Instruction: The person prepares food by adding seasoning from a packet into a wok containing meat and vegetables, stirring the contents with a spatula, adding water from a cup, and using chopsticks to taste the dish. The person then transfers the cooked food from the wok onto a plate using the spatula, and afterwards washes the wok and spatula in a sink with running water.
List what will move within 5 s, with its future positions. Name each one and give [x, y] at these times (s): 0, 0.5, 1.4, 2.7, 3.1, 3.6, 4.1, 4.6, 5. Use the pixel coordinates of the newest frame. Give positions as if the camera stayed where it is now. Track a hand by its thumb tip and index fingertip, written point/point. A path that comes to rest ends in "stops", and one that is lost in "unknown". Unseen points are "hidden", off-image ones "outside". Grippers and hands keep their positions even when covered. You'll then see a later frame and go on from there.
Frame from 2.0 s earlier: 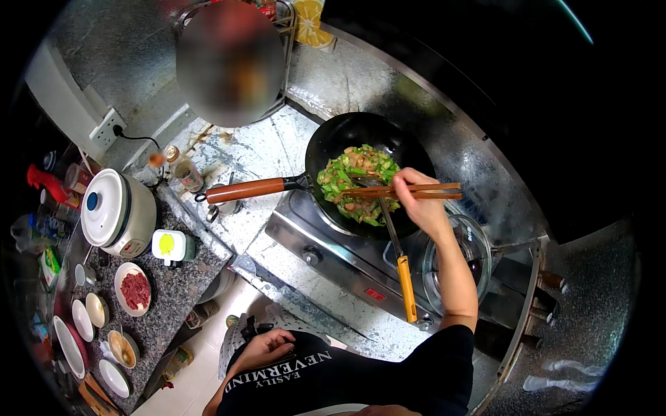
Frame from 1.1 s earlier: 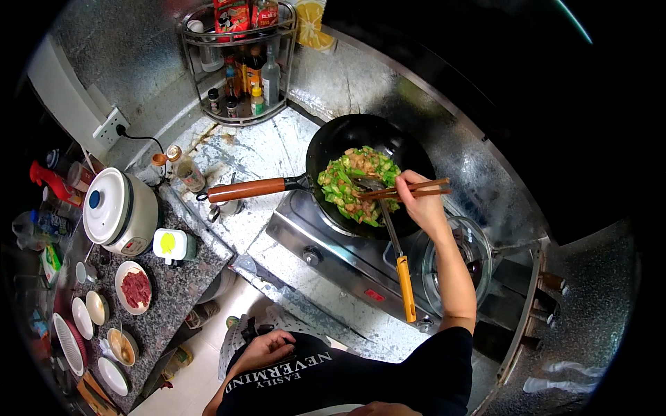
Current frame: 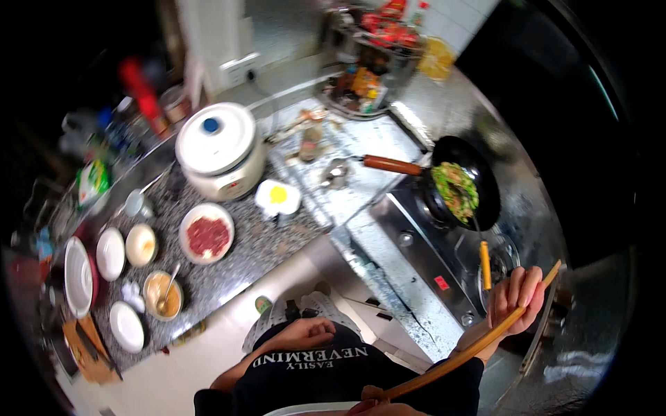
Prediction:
pair of wooden chopsticks: [479, 345] [277, 343] [188, 328] [159, 309] stops
white plate with dark rim: [126, 327] [126, 327] [126, 327] [129, 332] [99, 330] [76, 296] [68, 268] stops
crumpled white tissue: [132, 295] [132, 295] [132, 295] [131, 293] [108, 293] [79, 303] [82, 293] [85, 283] [78, 265]
left hand: [330, 338]/[332, 334] [277, 344]/[277, 346] [201, 333]/[207, 326] [142, 350]/[137, 342] [115, 352]/[112, 340] [93, 320]/[87, 309] [82, 291]/[75, 284] stops
right hand: [544, 284]/[522, 301] [252, 264]/[260, 292] [195, 331]/[190, 329] [147, 297]/[140, 292] [119, 292]/[113, 288] [84, 297]/[81, 294] [97, 262]/[96, 258] [87, 276]/[85, 274] [80, 261]/[80, 257]

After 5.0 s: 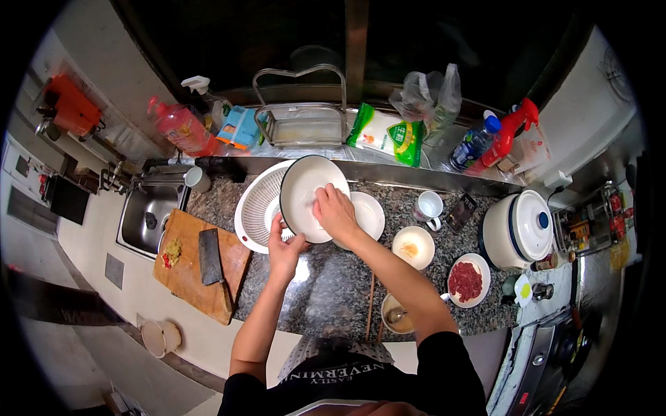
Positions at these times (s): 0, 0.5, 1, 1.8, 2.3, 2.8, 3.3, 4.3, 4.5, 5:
white plate with dark rim: [314, 199] [306, 205] [315, 230] [461, 382] [498, 354] [523, 345] [511, 333] [483, 300] stops
crumpled white tissue: [314, 203] [356, 214] [356, 214] [356, 214] [356, 214] hidden hidden hidden hidden hidden
metal spatula with yellow handle: hidden hidden hidden [566, 381] [566, 381] [566, 381] [566, 381] [569, 363] [571, 361] hidden
left hand: [303, 234]/[283, 212] [296, 240]/[279, 219] [290, 266]/[285, 245] [421, 373]/[430, 362] [468, 353]/[472, 344] [496, 337]/[500, 331] [478, 336]/[480, 329] [459, 311]/[455, 297] [457, 309]/[453, 299] [453, 316]/[454, 311]
right hand: [321, 201]/[324, 198] [366, 199]/[367, 198] [370, 241]/[371, 238] outside/[463, 414] [508, 398]/[506, 397] [526, 357]/[522, 364] [506, 375]/[502, 380] [551, 387]/[558, 376] [552, 380]/[557, 373] unknown

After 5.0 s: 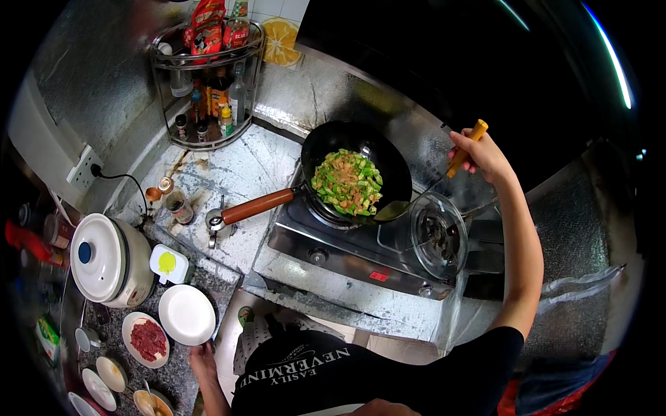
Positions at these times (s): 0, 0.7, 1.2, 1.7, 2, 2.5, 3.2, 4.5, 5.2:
white plate with dark rim: [187, 314] [188, 313] [188, 313] [188, 313] [188, 313] [188, 313] [188, 313] [188, 311] [228, 312]
metal spatula with yellow handle: [435, 183] [396, 166] [389, 160] [398, 172] [422, 173] [370, 216] [420, 163] [404, 164] [386, 200]
stir-fried green peppers and meat: [348, 182] [348, 169] [341, 165] [341, 165] [339, 170] [342, 187] [347, 179] [344, 176] [336, 166]
left hand: [200, 344]/[196, 340] [249, 336]/[251, 331] [249, 336]/[250, 332] [249, 333]/[250, 329] [250, 329]/[251, 324] [248, 324]/[248, 319] [317, 272]/[311, 271] [205, 338]/[203, 335] [222, 349]/[207, 329]
right hand: [451, 134]/[455, 147] [444, 141]/[440, 149] [404, 147]/[408, 154] [440, 147]/[438, 156] [442, 149]/[442, 156] [398, 274]/[390, 267] [450, 146]/[445, 149] [424, 138]/[423, 146] [425, 203]/[417, 207]

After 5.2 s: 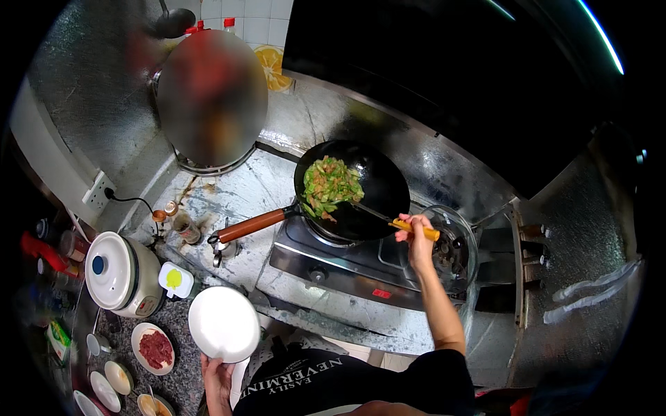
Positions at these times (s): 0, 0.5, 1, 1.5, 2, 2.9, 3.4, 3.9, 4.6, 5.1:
white plate with dark rim: [224, 324] [298, 250] [333, 204] [349, 193] [319, 200] [257, 233] [291, 227] [344, 198] [341, 190] [287, 213]
metal spatula with yellow handle: [379, 215] [394, 215] [424, 220] [408, 239] [444, 202] [406, 214] [394, 216] [440, 218] [435, 223] [423, 219]
stir-fried green peppers and meat: [331, 185] [338, 183] [372, 171] [349, 195] [319, 201] [262, 235] [290, 228] [343, 199] [339, 192] [284, 214]
left hand: [221, 360]/[208, 341] [263, 281]/[252, 254] [314, 220]/[300, 207] [331, 211]/[319, 197] [292, 224]/[286, 207] [230, 268]/[222, 245] [258, 256]/[250, 237] [323, 217]/[311, 203] [320, 210]/[307, 196] [254, 240]/[256, 223]
right hand: [418, 215]/[411, 220] [437, 234]/[430, 237] [470, 246]/[461, 249] [421, 309]/[426, 306] [500, 226]/[491, 228] [449, 194]/[442, 201] [441, 231]/[434, 235] [490, 242]/[482, 246] [467, 276]/[464, 283] [469, 194]/[464, 204]

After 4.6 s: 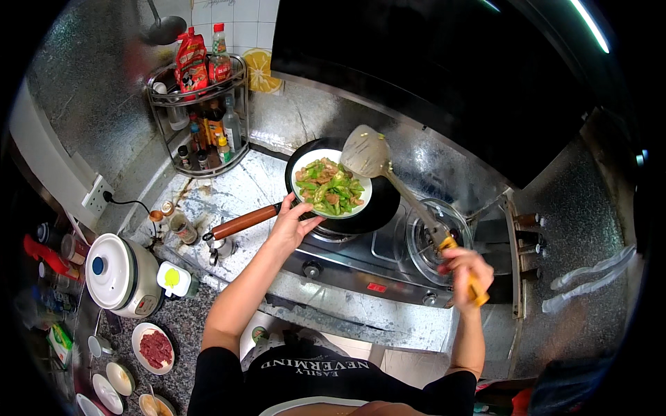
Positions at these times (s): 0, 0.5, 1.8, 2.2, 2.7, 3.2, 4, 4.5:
white plate with dark rim: [331, 184] [278, 207] [257, 236] [275, 225] [330, 192] [346, 179] [299, 201] [250, 238]
metal spatula with yellow handle: [423, 212] [413, 211] [380, 212] [370, 204] [418, 217] [400, 233] [423, 204] [363, 168]
stir-fried green peppers and meat: [330, 187] [276, 209] [256, 238] [273, 227] [329, 195] [344, 180] [299, 201] [251, 238]
left hand: [311, 205]/[300, 193] [248, 235]/[250, 219] [226, 266]/[234, 252] [248, 256]/[251, 241] [314, 212]/[310, 198] [332, 202]/[325, 186] [273, 230]/[275, 214] [230, 277]/[231, 256]
right hand: [457, 264]/[455, 271] [458, 184]/[453, 194] [425, 199]/[417, 206] [409, 220]/[402, 222] [464, 250]/[455, 253] [413, 295]/[410, 291] [465, 189]/[460, 196] [383, 149]/[382, 156]

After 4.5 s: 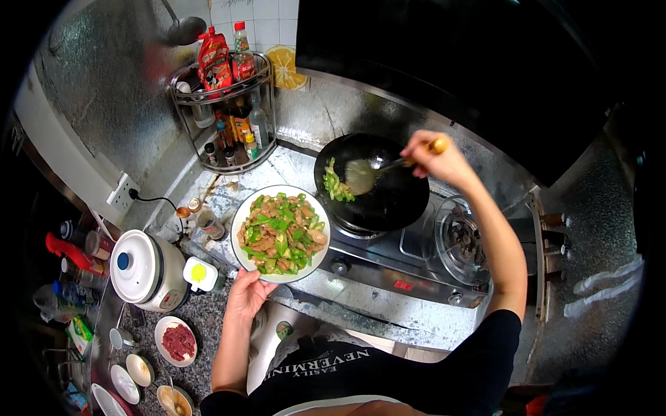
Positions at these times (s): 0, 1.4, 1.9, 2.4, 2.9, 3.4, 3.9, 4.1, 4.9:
white plate with dark rim: [280, 234] [362, 189] [385, 173] [372, 174] [322, 228] [287, 258] [300, 266] [310, 267] [327, 248]
metal spatula with yellow handle: [395, 164] [468, 209] [422, 234] [486, 206] [448, 187] [381, 177] [394, 227] [390, 196] [387, 194]
stir-fried green peppers and meat: [281, 234] [362, 190] [384, 174] [372, 174] [322, 227] [288, 257] [301, 266] [311, 267] [328, 249]
left hand: [258, 273]/[261, 252] [345, 213]/[339, 198] [375, 196]/[365, 183] [355, 199]/[350, 183] [295, 261]/[296, 241] [266, 298]/[265, 274] [278, 301]/[276, 280] [287, 300]/[287, 279] [306, 272]/[307, 259]
right hand: [414, 145]/[414, 152] [512, 238]/[506, 240] [427, 313]/[427, 308] [537, 246]/[530, 247] [477, 163]/[473, 173] [398, 197]/[394, 194] [422, 281]/[421, 275] [410, 241]/[405, 232] [416, 201]/[421, 210]

